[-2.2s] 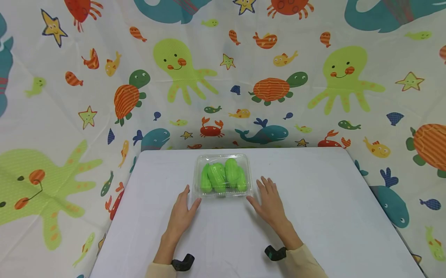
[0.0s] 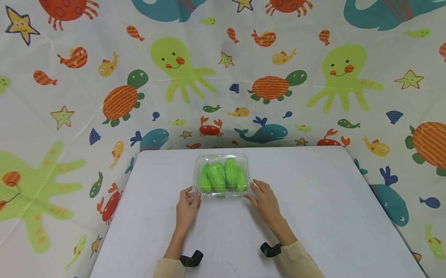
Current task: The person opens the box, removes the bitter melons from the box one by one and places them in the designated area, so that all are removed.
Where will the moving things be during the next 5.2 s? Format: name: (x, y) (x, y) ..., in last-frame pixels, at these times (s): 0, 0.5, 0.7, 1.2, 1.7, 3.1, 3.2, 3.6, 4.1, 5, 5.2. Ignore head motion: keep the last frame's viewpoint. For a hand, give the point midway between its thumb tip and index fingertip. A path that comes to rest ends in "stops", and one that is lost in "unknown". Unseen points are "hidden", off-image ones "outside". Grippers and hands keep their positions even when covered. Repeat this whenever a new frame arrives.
right hand: (244, 191) (244, 191) (244, 191) (244, 191) (245, 191) (252, 184) (251, 184) (250, 177) (249, 165) (246, 150) (245, 150)

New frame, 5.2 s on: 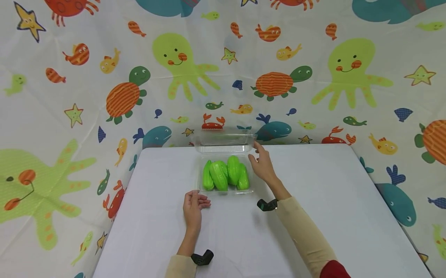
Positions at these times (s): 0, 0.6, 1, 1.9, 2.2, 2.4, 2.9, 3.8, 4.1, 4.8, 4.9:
right hand: (248, 148) (247, 152) (244, 158) (249, 160) (250, 161) (249, 161) (244, 162) (233, 171) stops

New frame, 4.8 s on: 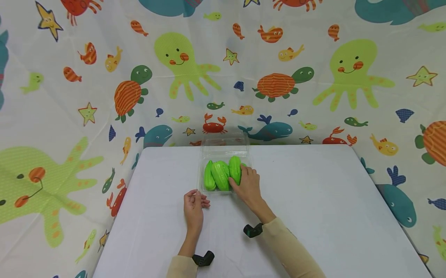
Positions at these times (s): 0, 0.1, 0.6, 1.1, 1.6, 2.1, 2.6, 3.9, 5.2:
green bitter melon: (236, 171) (235, 171) (235, 171) (236, 170) (236, 167) (238, 166) (241, 166) (260, 163) (299, 167)
right hand: (232, 172) (232, 172) (232, 173) (234, 173) (234, 170) (236, 170) (240, 171) (260, 171) (300, 174)

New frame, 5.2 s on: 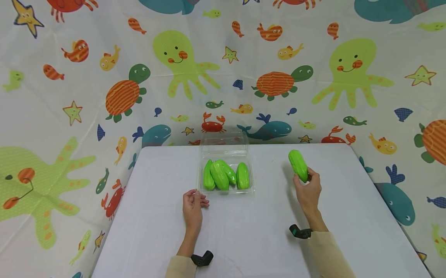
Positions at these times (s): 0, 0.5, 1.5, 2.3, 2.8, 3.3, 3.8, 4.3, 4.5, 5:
green bitter melon: (298, 166) (317, 169) (340, 173) stops
right hand: (299, 173) (319, 176) (344, 179) (350, 181) (351, 180) (349, 181) (348, 180) (350, 177) (352, 175) (352, 174)

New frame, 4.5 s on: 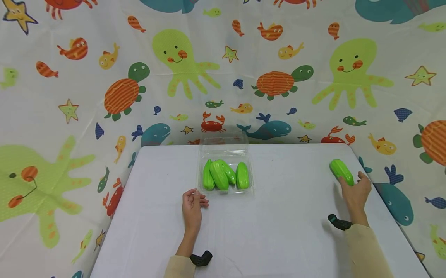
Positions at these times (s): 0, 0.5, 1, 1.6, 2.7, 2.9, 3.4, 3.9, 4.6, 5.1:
right hand: (351, 175) (351, 174) (345, 171) (337, 172) (314, 167) (310, 168) (301, 168) (292, 168) (276, 170) (266, 174)

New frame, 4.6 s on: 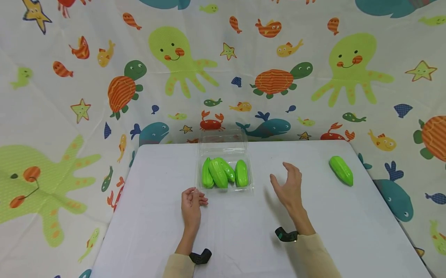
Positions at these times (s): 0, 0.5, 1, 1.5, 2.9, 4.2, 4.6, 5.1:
right hand: (274, 170) (263, 174) (253, 175) (242, 176) (221, 175) (214, 175) stops

